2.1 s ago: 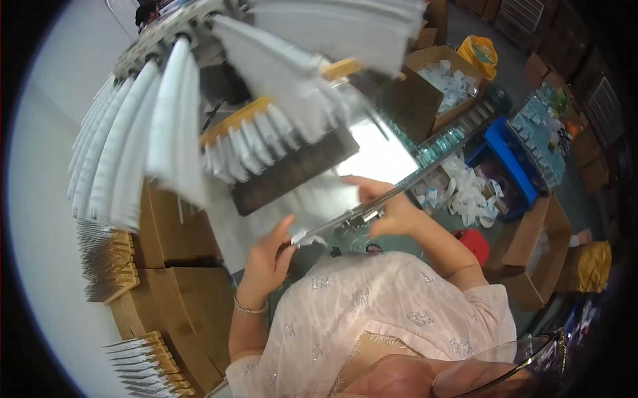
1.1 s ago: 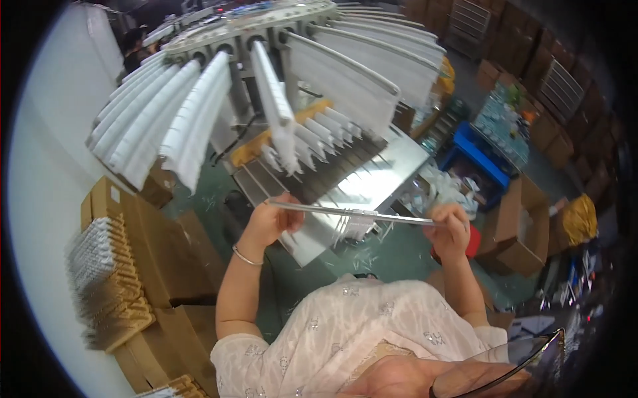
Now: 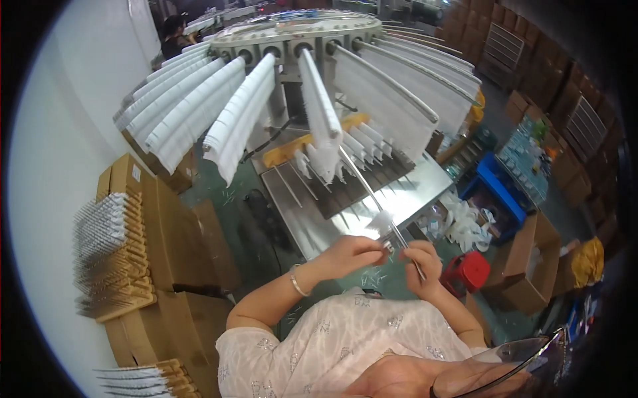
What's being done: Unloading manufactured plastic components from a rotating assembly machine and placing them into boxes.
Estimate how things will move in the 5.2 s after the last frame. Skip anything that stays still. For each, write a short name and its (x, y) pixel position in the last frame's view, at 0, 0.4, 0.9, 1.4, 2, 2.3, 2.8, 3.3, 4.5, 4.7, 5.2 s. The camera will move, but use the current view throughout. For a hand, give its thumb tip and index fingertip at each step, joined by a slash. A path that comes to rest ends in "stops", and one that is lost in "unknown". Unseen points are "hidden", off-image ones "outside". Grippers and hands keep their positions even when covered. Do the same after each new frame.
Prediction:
long metal transfer rod: (382, 212) (368, 219) (395, 238) (391, 236) (400, 225) (389, 214) (409, 214) (409, 217) (437, 236) (451, 236) (453, 230)
bunch of white plastic picks: (379, 226) (370, 226) (372, 224) (373, 228) (395, 225) (378, 208) (407, 214) (409, 222) (440, 239) (454, 239) (455, 233)
few loose white plastic picks: hidden hidden hidden hidden hidden hidden hidden hidden (382, 230) (397, 222) (413, 209)
left hand: (380, 255)/(385, 254) (294, 167)/(296, 169) (305, 180)/(312, 179) (337, 198)/(346, 197) (306, 152)/(317, 150) (326, 172)/(334, 173) (334, 179)/(332, 152) (348, 203)/(360, 172) (381, 231)/(381, 221) (395, 221)/(397, 211) (412, 204)/(416, 199)
right hand: (410, 257)/(411, 251) (411, 261)/(406, 250) (428, 277)/(425, 269) (420, 267)/(415, 258) (440, 264)/(435, 255) (415, 244)/(408, 235) (455, 263)/(446, 253) (462, 256)/(462, 251) (491, 229)/(489, 228) (492, 231)/(490, 230) (492, 236)/(489, 234)

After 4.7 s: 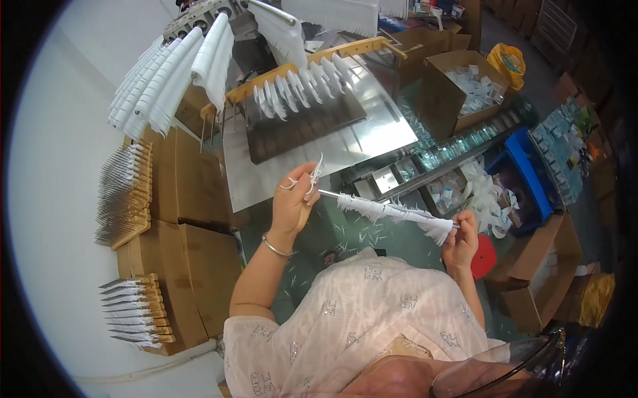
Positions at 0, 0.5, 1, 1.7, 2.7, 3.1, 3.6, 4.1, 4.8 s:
long metal transfer rod: (391, 208) (398, 201) (399, 197) (411, 179) (404, 190) (415, 185) (397, 202) (434, 201) (494, 118)
bunch of white plastic picks: (394, 213) (400, 207) (401, 202) (413, 186) (406, 195) (418, 191) (400, 208) (436, 206) (492, 106)
few loose white plastic picks: (312, 177) (335, 165) (327, 151) (354, 154) (340, 160) (330, 164) hidden hidden hidden
left hand: (308, 176)/(316, 165) (332, 159)/(342, 154) (334, 150)/(337, 143) (349, 170)/(353, 159) (346, 164)/(341, 144) (316, 147)/(334, 135) (319, 148)/(354, 135) (377, 192)/(360, 205) (488, 183)/(494, 189)
right hand: (466, 219)/(463, 216) (467, 226)/(464, 222) (468, 228)/(466, 224) (468, 236)/(466, 232) (468, 234)/(466, 229) (472, 235)/(470, 232) (465, 239)/(463, 235) (503, 205)/(503, 195) (485, 194)/(486, 190)

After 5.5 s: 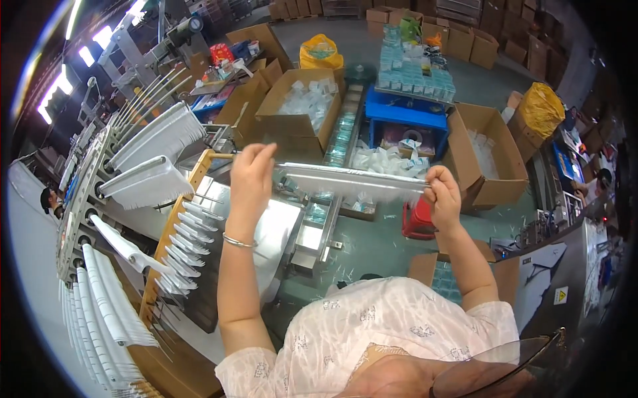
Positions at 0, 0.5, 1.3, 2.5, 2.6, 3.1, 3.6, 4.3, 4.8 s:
long metal transfer rod: (354, 173) (335, 137) (287, 82) (166, 105) (166, 106) (169, 108) (212, 82) (236, 189) (236, 203)
bunch of white plastic picks: (354, 183) (335, 132) (292, 89) (168, 117) (165, 119) (160, 119) stops
left hand: (269, 159)/(274, 147) (266, 154)/(266, 145) (228, 108)/(227, 106) (264, 266)/(261, 261) (263, 273)/(261, 269) (271, 271)/(269, 269) (263, 275)/(261, 271) (243, 246)/(228, 229) (243, 255)/(229, 241)
right hand: (434, 179)/(432, 177) (393, 110)/(386, 111) (346, 57)/(340, 62) (226, 52)/(217, 63) (226, 49)/(218, 64) (224, 52)/(220, 71) (279, 29)/(271, 46) (217, 90)/(209, 95) (202, 97)/(202, 99)

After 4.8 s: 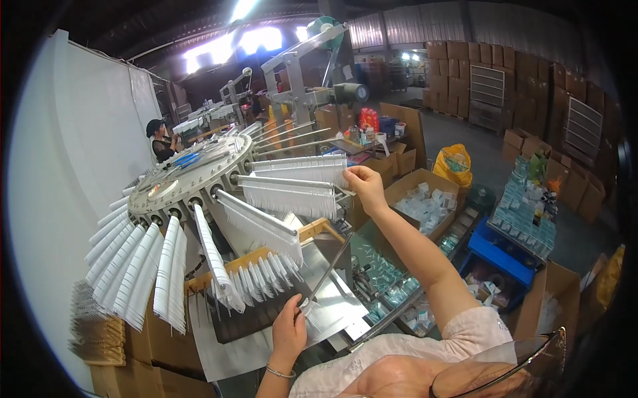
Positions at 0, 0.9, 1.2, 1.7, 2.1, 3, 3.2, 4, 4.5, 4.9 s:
long metal transfer rod: (325, 275) (345, 264) (343, 272) (264, 354) (249, 352) (291, 353) (299, 362) (282, 355) (259, 331) (305, 351)
bunch of white plastic picks: hidden hidden hidden (272, 379) (230, 338) (275, 337) (292, 357) (283, 352) (261, 336) (303, 358)
left hand: (301, 314)/(299, 298) (326, 303)/(324, 285) (345, 303)/(338, 280) (227, 294)/(234, 290) (234, 309)/(239, 304) (234, 281)/(245, 281) (237, 282)/(247, 278) (259, 318)/(267, 314) (257, 297)/(247, 272) (261, 332)/(261, 313)
right hand: (346, 172)/(345, 173) (369, 314)/(370, 305) (335, 340)/(341, 334) outside/(292, 397) (271, 385)/(262, 376) (321, 396)/(318, 389) outside (314, 397)/(304, 393) (293, 365)/(286, 358) (373, 394)/(371, 390)

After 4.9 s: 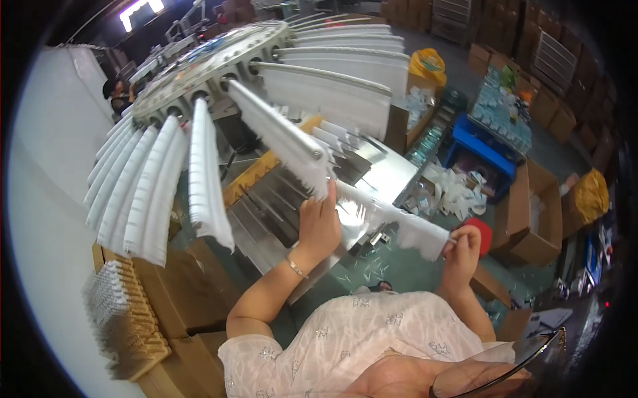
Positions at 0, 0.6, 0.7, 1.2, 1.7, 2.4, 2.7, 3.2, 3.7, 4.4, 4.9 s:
long metal transfer rod: (394, 210) (457, 157) (454, 134) (439, 109) (442, 101) (417, 70) (410, 62) (391, 27) (387, 27) (393, 27) (351, 23)
bunch of white plastic picks: (394, 219) (451, 159) (454, 132) (446, 111) (447, 106) (417, 80) (409, 66) (386, 37) (383, 38) (390, 37) (345, 36)
left hand: (333, 212)/(333, 185) (428, 198)/(425, 210) (443, 177)/(446, 187) (430, 125)/(426, 123) (398, 100)/(399, 104) (379, 77)/(381, 78) (375, 70)/(372, 69) (357, 31)/(356, 20) (351, 28)/(351, 21) (355, 34)/(352, 19) (414, 91)/(417, 76)
right hand: (465, 234)/(462, 231) (503, 124)/(499, 121) (480, 162)/(482, 162) (479, 131)/(476, 128) (482, 98)/(477, 98) (443, 59)/(440, 60) (436, 53)/(434, 52) (423, 31)/(416, 30) (418, 27)/(410, 27) (428, 29)/(422, 29) (380, 18)/(372, 21)

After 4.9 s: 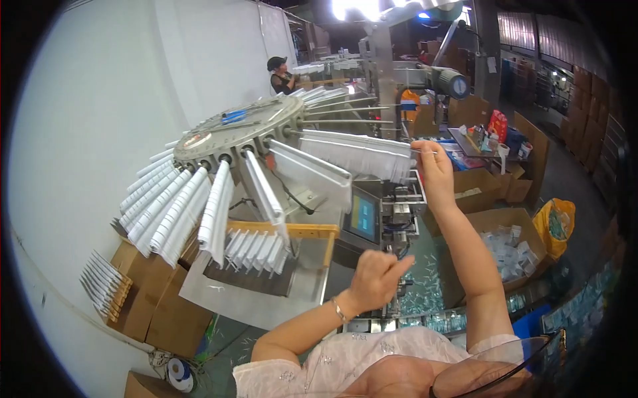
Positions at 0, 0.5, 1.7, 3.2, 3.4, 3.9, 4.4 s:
long metal transfer rod: (369, 141) (361, 137) (476, 191) (329, 266) (335, 260) (368, 275) (328, 344)
bunch of white plastic picks: (357, 156) (349, 151) (343, 145) (343, 145) (343, 145) hidden hidden
left hand: (395, 273)/(412, 259) (281, 304)/(286, 298) (296, 310)/(301, 305) (288, 299)/(288, 279) (291, 294)/(289, 274) (356, 297)/(361, 276) (229, 309)/(233, 306)
right hand: (426, 144)/(415, 146) (441, 138)/(423, 141) (542, 206)/(530, 214) (399, 185)/(398, 188) (378, 238)/(376, 239) (327, 345)/(332, 331) outside/(310, 392)

